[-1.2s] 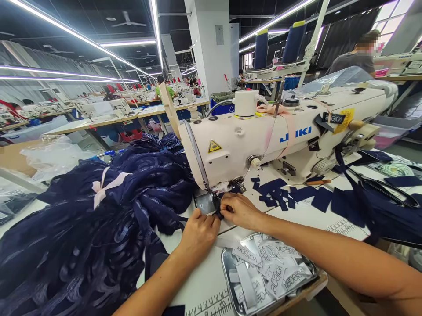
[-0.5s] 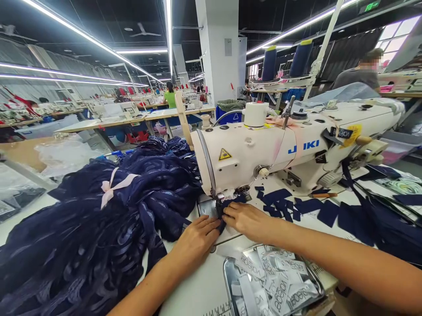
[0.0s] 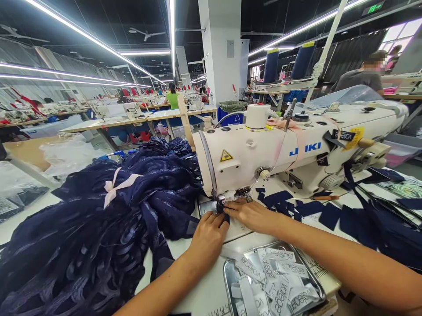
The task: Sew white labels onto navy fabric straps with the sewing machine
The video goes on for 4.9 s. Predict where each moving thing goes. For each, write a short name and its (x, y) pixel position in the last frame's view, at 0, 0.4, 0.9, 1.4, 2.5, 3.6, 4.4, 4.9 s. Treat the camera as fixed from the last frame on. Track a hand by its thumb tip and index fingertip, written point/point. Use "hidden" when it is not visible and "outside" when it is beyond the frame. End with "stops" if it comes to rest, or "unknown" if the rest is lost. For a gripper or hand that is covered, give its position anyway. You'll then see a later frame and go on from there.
navy fabric strap: (221, 211) (221, 209) (221, 206) (220, 210) (219, 206) (223, 208) (221, 205) (214, 204)
left hand: (220, 228)/(225, 231) (221, 224)/(226, 227) (222, 219)/(226, 222) (206, 222)/(221, 221) (213, 228)/(220, 213) (208, 212)/(215, 203) (203, 194)/(203, 194) (201, 193)/(196, 199)
right hand: (236, 214)/(225, 213) (236, 213)/(224, 208) (235, 211)/(222, 205) (233, 225)/(225, 218) (228, 230)/(221, 210) (248, 220)/(235, 215) (237, 199)/(235, 200) (248, 186)/(245, 187)

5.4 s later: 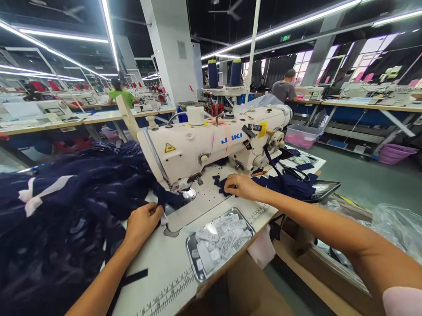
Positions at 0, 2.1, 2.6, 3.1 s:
large black scissors: (293, 176) hidden (299, 173) (293, 211)
right hand: (227, 191)/(227, 194) (292, 163)/(292, 165) (293, 168)/(295, 178) (267, 216)/(260, 226)

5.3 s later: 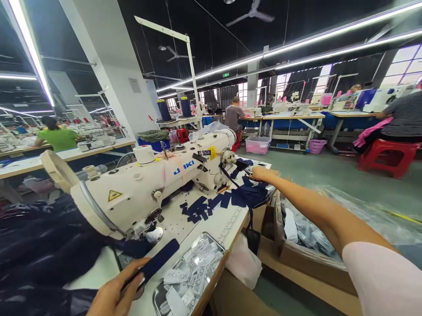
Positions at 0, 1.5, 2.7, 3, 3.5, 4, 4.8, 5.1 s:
navy fabric strap: (156, 262) (156, 258) (153, 263) (153, 263) (153, 264) (154, 262) (139, 273) (137, 273)
left hand: (145, 272)/(153, 264) (139, 274)/(146, 262) (134, 281)/(144, 266) (134, 281)/(144, 264) (133, 281)/(143, 266) (134, 280)/(144, 265) (132, 285)/(142, 267) (130, 286)/(137, 267)
right hand: (246, 176)/(252, 177) (196, 265)/(193, 263) (196, 300)/(194, 290) (194, 283)/(192, 283) (195, 299)/(193, 298) (196, 298)/(192, 298) (154, 268)/(161, 264) (150, 267)/(157, 269)

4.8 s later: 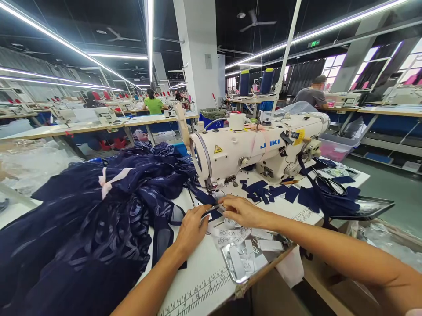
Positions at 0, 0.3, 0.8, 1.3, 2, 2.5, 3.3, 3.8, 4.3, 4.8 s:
navy fabric strap: (212, 211) (209, 211) (202, 215) (187, 223) (188, 223) (188, 224) (189, 223) (189, 221) (196, 218) (214, 215)
left hand: (206, 216)/(212, 208) (203, 216)/(208, 206) (189, 235)/(201, 229) (176, 242)/(191, 233) (177, 244)/(191, 234) (179, 244)/(190, 234) (181, 243)/(190, 233) (179, 245)/(190, 232) (186, 232)/(189, 231) (200, 217)/(201, 211)
right hand: (225, 213)/(233, 214) (220, 211)/(225, 215) (212, 219)/(212, 222) (193, 220)/(187, 218) (191, 222)/(183, 219) (194, 224)/(186, 224) (200, 226)/(191, 230) (201, 223)/(191, 220) (249, 228)/(244, 225) (277, 185)/(276, 187)

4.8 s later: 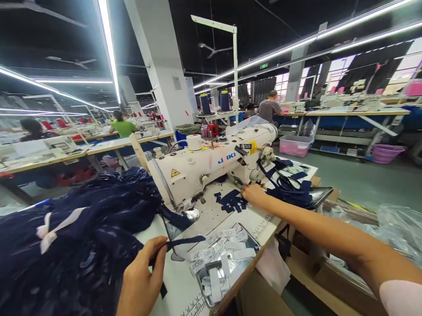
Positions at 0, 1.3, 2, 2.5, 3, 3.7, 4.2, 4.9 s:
navy fabric strap: (181, 241) (144, 247) (143, 248) (146, 249) (154, 269) (146, 272) (140, 242) (139, 245)
left hand: (165, 248)/(167, 241) (141, 259)/(147, 264) (142, 261)/(149, 262) (143, 260)/(148, 265) (154, 263)/(158, 273) (157, 268)/(158, 279) (133, 257)/(134, 264) (137, 259)/(142, 264)
right hand: (246, 194)/(246, 196) (163, 251)/(149, 252) (157, 259)/(146, 254) (161, 254)/(146, 256) (151, 260)/(151, 261) (148, 257)/(160, 275) outside (159, 263)/(163, 260)

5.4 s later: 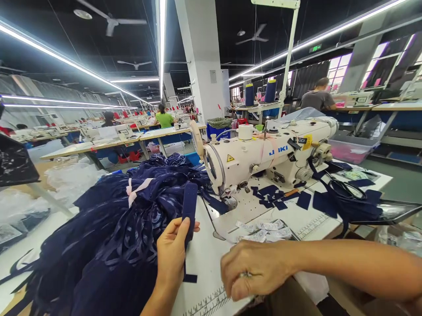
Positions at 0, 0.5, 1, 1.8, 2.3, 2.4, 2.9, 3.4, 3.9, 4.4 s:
navy fabric strap: (189, 209) (188, 209) (198, 207) (239, 215) (234, 213) (233, 212) (230, 213) (228, 208) stops
left hand: (191, 219)/(191, 224) (191, 218)/(190, 223) (198, 220)/(198, 225) (227, 218)/(233, 216) (227, 216)/(223, 210) (225, 215)/(224, 210) (224, 216)/(228, 216) (224, 215)/(226, 218) (224, 219)/(228, 217) (225, 217)/(229, 215)
right hand: (222, 266)/(224, 274) (192, 209)/(197, 197) (209, 225)/(207, 224) (242, 215)/(244, 218) (242, 211)/(242, 213) (242, 209)/(241, 212) (242, 203)/(239, 207) (235, 212)/(232, 213) (232, 213)/(231, 214) (235, 210)/(232, 215)

